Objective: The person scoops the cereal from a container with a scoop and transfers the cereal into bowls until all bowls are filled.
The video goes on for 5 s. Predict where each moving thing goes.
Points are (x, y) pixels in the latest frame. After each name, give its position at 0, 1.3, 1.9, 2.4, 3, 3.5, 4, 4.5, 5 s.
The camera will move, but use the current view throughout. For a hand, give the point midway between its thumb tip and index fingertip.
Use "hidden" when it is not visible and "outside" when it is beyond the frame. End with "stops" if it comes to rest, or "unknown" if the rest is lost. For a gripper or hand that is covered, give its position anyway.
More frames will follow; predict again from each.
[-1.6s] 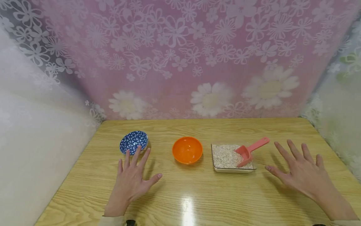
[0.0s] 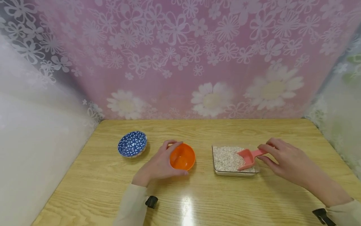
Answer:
pink plastic scoop: (251, 157) (252, 156) (249, 158) (245, 158) (248, 155) (251, 151) (248, 149) (240, 146) (221, 147)
left hand: (191, 156) (230, 154) (229, 154) (229, 154) (229, 154) (220, 141) (183, 148) (186, 155) (190, 155)
right hand: (262, 155) (262, 156) (258, 160) (252, 159) (260, 156) (262, 153) (259, 152) (252, 148) (234, 148)

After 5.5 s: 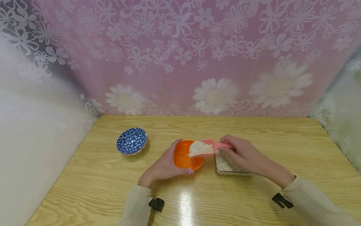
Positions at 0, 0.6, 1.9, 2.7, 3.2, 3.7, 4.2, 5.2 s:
pink plastic scoop: (210, 148) (201, 148) (202, 148) (221, 145) (237, 147) (249, 153) (257, 152) (259, 154)
orange bowl: (189, 156) (189, 155) (187, 155) (183, 155) stops
left hand: (191, 153) (191, 153) (188, 153) (187, 149) (203, 146) (223, 150) (232, 152) (231, 154)
right hand: (222, 149) (213, 146) (214, 147) (233, 147) (250, 150) (261, 154) (269, 153) (264, 153)

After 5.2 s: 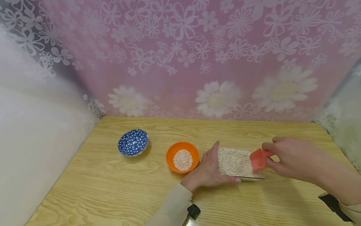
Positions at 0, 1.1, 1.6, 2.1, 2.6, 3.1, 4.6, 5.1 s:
pink plastic scoop: (262, 158) (257, 163) (256, 164) (253, 163) (253, 162) (254, 161) (250, 148) (240, 146)
right hand: (267, 157) (266, 163) (265, 165) (261, 164) (261, 162) (264, 161) (263, 151) (252, 149)

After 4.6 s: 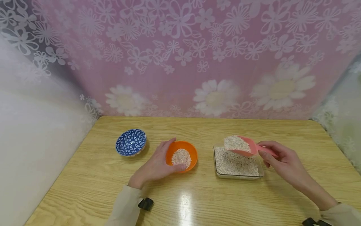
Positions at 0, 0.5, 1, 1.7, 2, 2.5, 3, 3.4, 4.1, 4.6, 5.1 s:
pink plastic scoop: (248, 146) (238, 145) (219, 145) (199, 149) (195, 151) (192, 150) (190, 150) (198, 148) (222, 145) (241, 152) (250, 160)
left hand: (184, 152) (185, 155) (186, 155) (187, 155) (188, 155) (187, 154) (187, 154) (187, 154) (183, 152) (198, 149) (220, 156)
right hand: (261, 150) (250, 147) (231, 146) (208, 148) (204, 149) (205, 148) (204, 149) (208, 149) (234, 149) (251, 155) (259, 159)

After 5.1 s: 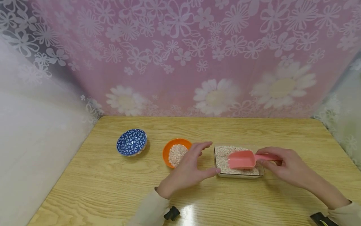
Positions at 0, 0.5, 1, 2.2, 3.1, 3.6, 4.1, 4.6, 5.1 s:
pink plastic scoop: (250, 159) (257, 158) (263, 157) (255, 158) (252, 160) (249, 160) (252, 159) (247, 160) (252, 156)
left hand: (220, 155) (229, 155) stops
right hand: (259, 158) (267, 159) (272, 157) (262, 157) (258, 161) (255, 161) (258, 160) (255, 161) (262, 156)

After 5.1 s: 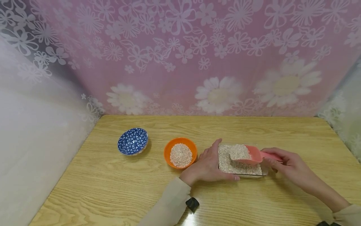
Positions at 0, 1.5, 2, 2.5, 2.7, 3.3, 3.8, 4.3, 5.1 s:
pink plastic scoop: (254, 155) (242, 141) (225, 140) (210, 142) (201, 144) (192, 147) (192, 148) (193, 144) (196, 144)
left hand: (234, 155) (183, 151) (185, 151) stops
right hand: (265, 155) (255, 143) (237, 141) (219, 143) (211, 144) (202, 147) (202, 149) (207, 146) (208, 145)

